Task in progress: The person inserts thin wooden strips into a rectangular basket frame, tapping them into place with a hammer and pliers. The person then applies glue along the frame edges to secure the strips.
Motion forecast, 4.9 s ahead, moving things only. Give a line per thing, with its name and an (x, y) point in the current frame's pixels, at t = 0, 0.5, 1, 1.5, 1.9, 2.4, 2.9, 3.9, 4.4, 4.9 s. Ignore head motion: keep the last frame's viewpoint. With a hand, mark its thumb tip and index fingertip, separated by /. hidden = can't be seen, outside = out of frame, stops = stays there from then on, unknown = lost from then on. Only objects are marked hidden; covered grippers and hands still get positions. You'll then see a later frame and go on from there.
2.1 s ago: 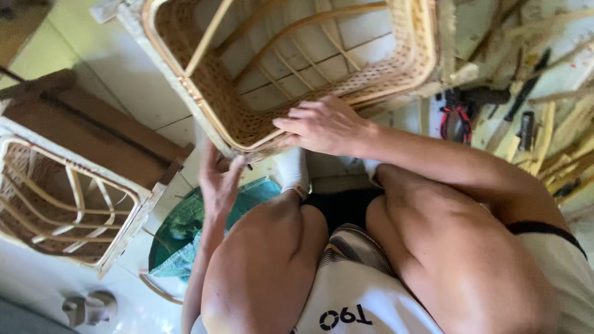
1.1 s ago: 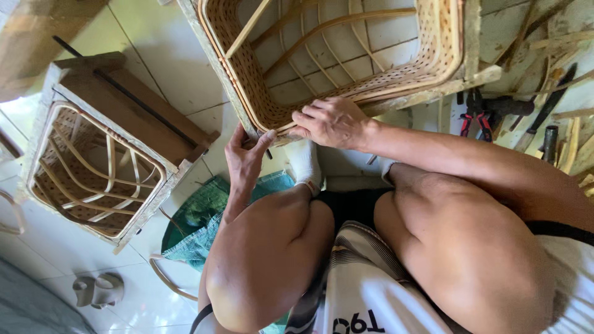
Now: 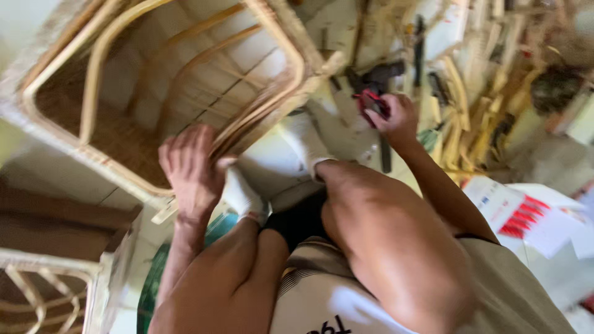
woven basket in wooden frame: (172, 83) (170, 83) (172, 73) (199, 72) (200, 61) (197, 64) (173, 86) (163, 79) (185, 68) (177, 76)
red-handled pliers: (368, 100) (337, 115) (323, 118) stops
dark hammer: (383, 83) (383, 83) (381, 79) (374, 74) (184, 208) (192, 188) (403, 88) (372, 109) stops
left hand: (217, 154)/(200, 131) (172, 188)/(156, 178) (172, 185)/(155, 175) (144, 163)/(126, 150) (144, 158)/(115, 143) (143, 158)/(113, 142) (260, 139)/(225, 101) (113, 166)/(67, 168) (132, 148)/(92, 146) (105, 136)/(73, 138)
right hand: (371, 107)/(385, 97) (351, 132)/(353, 121) (368, 96)/(386, 90) (384, 94)/(383, 90) (226, 195)/(194, 181) (230, 181)/(204, 167) (402, 112)/(401, 109) (376, 49)/(367, 32) outside outside

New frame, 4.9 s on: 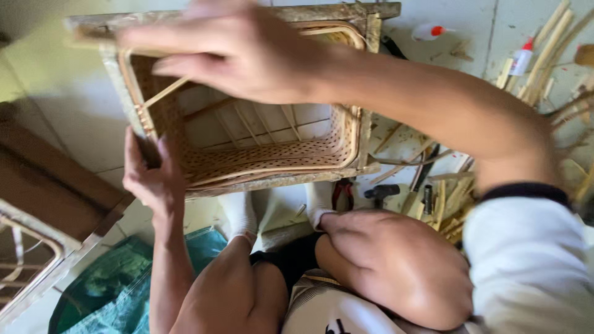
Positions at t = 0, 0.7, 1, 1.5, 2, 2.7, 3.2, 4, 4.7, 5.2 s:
woven basket in wooden frame: (246, 111) (240, 127) (227, 116) (222, 111) (213, 104) (233, 101) (241, 117) (267, 101) (249, 107) (246, 116)
thin wooden strip: (107, 39) (160, 116) (326, 127) (464, 136) hidden hidden hidden hidden hidden hidden
thin wooden strip: hidden hidden hidden (410, 188) (418, 186) (502, 93) (122, 106) (169, 116) (202, 111) (252, 99)
left hand: (162, 137)/(132, 126) (158, 146)/(127, 133) (150, 158)/(134, 142) (142, 157)/(107, 140) (126, 155)/(93, 137) (155, 136)/(124, 127) (161, 142)/(128, 136) (161, 140)/(127, 124) (157, 141)/(115, 123) (186, 134)/(137, 120)
right hand: (171, 71)/(135, 44) (181, 128)/(159, 118) (259, 50)/(274, 59) (435, 154)/(433, 154) (422, 165)/(420, 162) (489, 106)/(489, 100) (145, 119)/(120, 108) (182, 121)/(162, 118) (194, 123)/(195, 96) (396, 136)/(401, 125)

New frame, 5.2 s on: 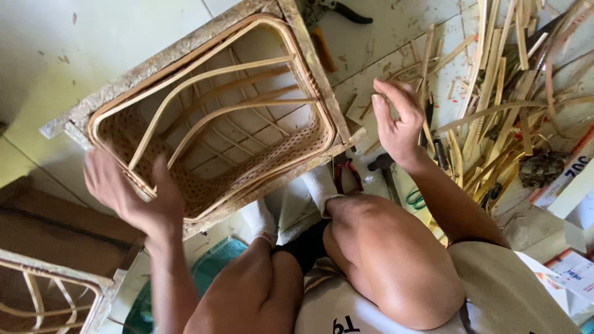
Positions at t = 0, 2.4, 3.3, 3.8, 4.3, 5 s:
woven basket in wooden frame: (213, 121) (208, 120) (239, 112) (239, 102) (214, 114) (215, 120)
thin wooden strip: hidden hidden (154, 170) (171, 166) (216, 127) (244, 136)
left hand: (161, 155)/(108, 155) (276, 190)/(262, 161) (171, 192)/(139, 194) (168, 187)/(156, 175) (166, 179)/(121, 179) (203, 41)/(185, 30)

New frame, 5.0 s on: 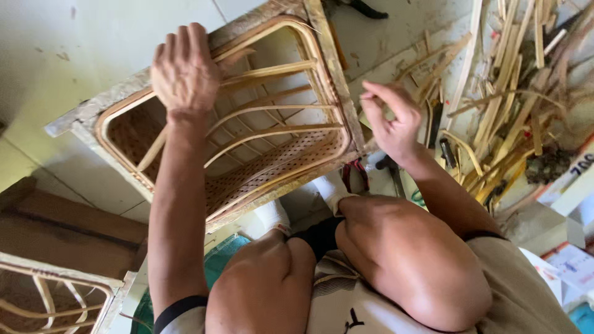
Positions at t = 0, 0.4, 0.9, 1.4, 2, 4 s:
woven basket in wooden frame: (223, 121) (211, 129) (207, 132) (216, 124) (218, 134) (213, 131)
thin wooden strip: hidden (396, 142) (402, 136) (432, 141) (316, 143) (427, 134)
left hand: (211, 41)/(193, 30) (210, 71)/(165, 66) (197, 71)/(150, 60) (291, 189)/(277, 150) (296, 186)/(291, 166) (298, 189)/(295, 162)
right hand: (373, 99)/(372, 84) (462, 127)/(462, 124) (389, 140)/(396, 145) (459, 89)/(471, 74) (288, 66)/(277, 60) (449, 53)/(432, 74)

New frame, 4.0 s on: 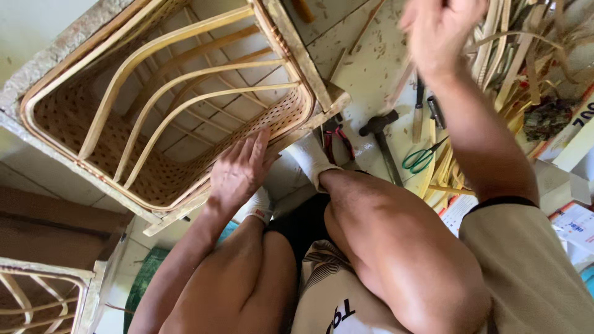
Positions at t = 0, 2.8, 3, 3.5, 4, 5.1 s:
woven basket in wooden frame: (167, 97) (167, 99) (167, 99) (170, 104) (169, 104) (181, 103)
thin wooden strip: hidden (262, 112) (236, 108) (235, 108) (229, 106) (214, 73)
left hand: (273, 159)/(265, 128) (179, 63)/(120, 22) (246, 165)/(218, 125) (244, 170)/(234, 146) (239, 169)/(234, 147) (117, 33)/(139, 4)
right hand: outside/(405, 5) (198, 10)/(207, 34) (178, 25)/(183, 37) (179, 31)/(178, 35) (184, 28)/(184, 40) (171, 49)/(156, 21)

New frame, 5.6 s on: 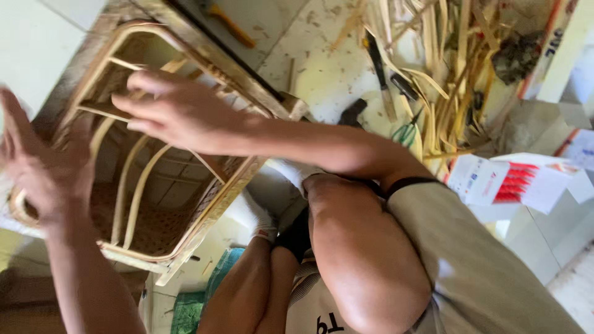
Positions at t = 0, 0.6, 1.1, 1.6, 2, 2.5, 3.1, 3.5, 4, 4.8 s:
woven basket in wooden frame: (139, 148) (140, 152) (140, 140) (149, 139) (152, 138) (147, 139) (143, 137) (151, 143) (157, 141) (161, 136)
thin wooden strip: (158, 130) (157, 117) stops
thin wooden strip: hidden hidden (353, 57) (355, 15) (160, 137) (268, 96) hidden hidden hidden hidden
thin wooden strip: hidden (423, 82) (423, 82) (423, 82) (423, 82) (423, 82) (414, 88) (273, 109) (181, 158) (176, 149)
left hand: (82, 119)/(33, 101) (209, 232)/(179, 214) (219, 215)/(195, 203) (230, 199)/(206, 186) (231, 196)/(209, 184) (224, 210)/(211, 202) (222, 208)/(197, 195) (230, 199)/(207, 188) (233, 198)/(215, 186) (58, 134)/(60, 101)
right hand: (139, 113)/(123, 96) (409, 43)/(404, 34) (363, 47)/(371, 36) (354, 22)/(348, 12) (104, 122)/(74, 104) (244, 95)/(235, 71) (390, 64)/(394, 61) (244, 71)/(228, 48) (101, 115)/(81, 107) (95, 127)/(79, 118)

